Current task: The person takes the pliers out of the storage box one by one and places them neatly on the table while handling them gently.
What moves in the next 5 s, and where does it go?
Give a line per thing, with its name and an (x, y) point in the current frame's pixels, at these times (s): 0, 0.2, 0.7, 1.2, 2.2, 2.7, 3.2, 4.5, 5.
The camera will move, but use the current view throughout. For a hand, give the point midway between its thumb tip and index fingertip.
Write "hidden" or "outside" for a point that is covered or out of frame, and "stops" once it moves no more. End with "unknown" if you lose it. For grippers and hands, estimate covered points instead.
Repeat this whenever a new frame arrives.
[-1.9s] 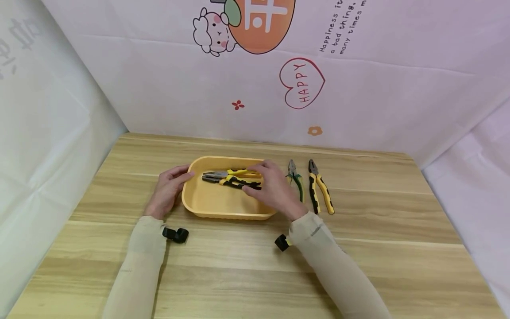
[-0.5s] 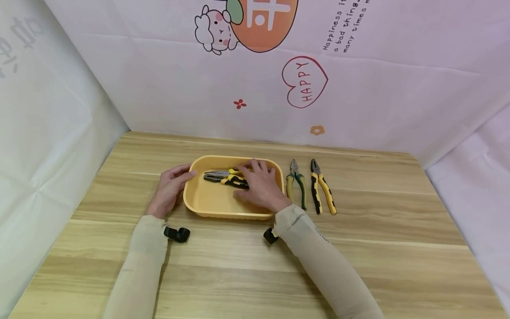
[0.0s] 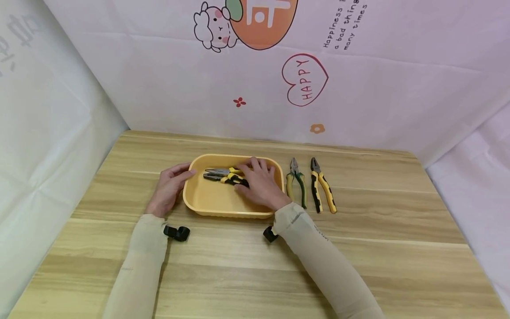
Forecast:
yellow and black needle-nose pliers: (233, 171) (234, 171) (235, 171) (235, 171) (235, 170) (235, 167) (239, 168) (286, 173) (308, 172)
right hand: (240, 176) (241, 176) (242, 176) (242, 175) (241, 174) (242, 171) (246, 172) (291, 178) (313, 177)

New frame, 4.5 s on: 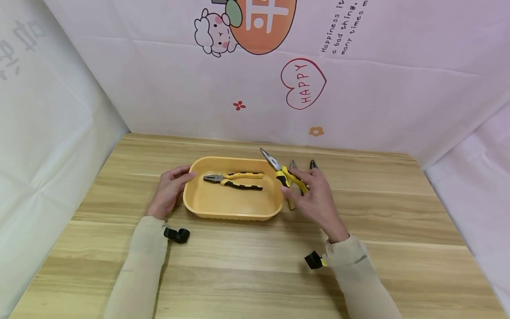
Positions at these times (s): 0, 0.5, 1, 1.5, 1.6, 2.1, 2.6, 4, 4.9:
yellow and black needle-nose pliers: (285, 175) (307, 174) (321, 175) (334, 176) (337, 175) (343, 177) (344, 183) (341, 188) (340, 188)
right hand: (290, 180) (312, 179) (326, 179) (339, 180) (342, 180) (349, 182) (348, 187) (346, 191) (346, 191)

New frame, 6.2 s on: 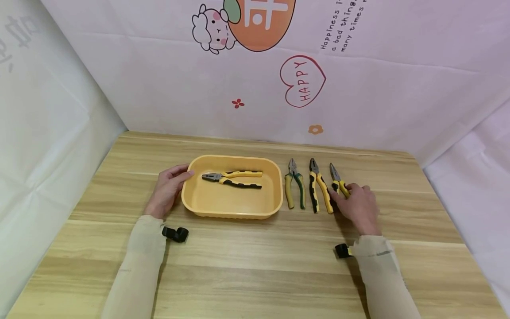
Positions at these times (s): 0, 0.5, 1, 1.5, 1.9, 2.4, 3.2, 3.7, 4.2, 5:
right hand: (344, 189) (347, 187) (342, 185) (329, 184) (317, 186) (300, 187) (264, 184) (251, 185) (245, 182) (239, 181)

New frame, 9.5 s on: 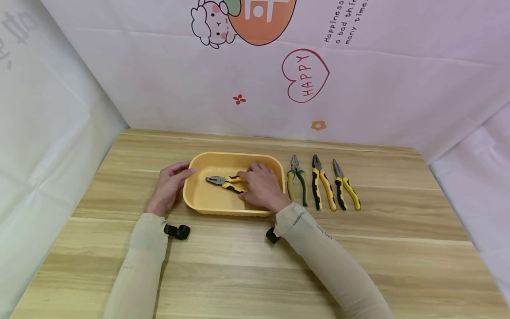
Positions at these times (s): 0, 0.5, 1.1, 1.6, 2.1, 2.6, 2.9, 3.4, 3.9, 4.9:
yellow and black combination pliers: (232, 183) (232, 182) (233, 178) (238, 176) (248, 175) (263, 176) (271, 178) (284, 180) (301, 179) (341, 173)
right hand: (241, 186) (241, 186) (243, 184) (248, 183) (258, 183) (272, 183) (280, 185) (292, 186) (309, 185) (349, 178)

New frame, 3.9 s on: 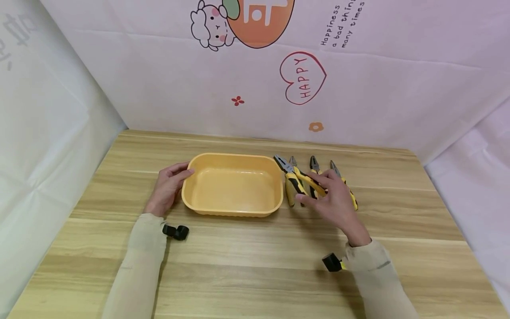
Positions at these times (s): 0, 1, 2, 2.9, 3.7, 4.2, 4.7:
yellow and black combination pliers: (299, 179) (338, 173) (360, 177) (365, 183) stops
right hand: (307, 185) (346, 178) (365, 181) (369, 188) stops

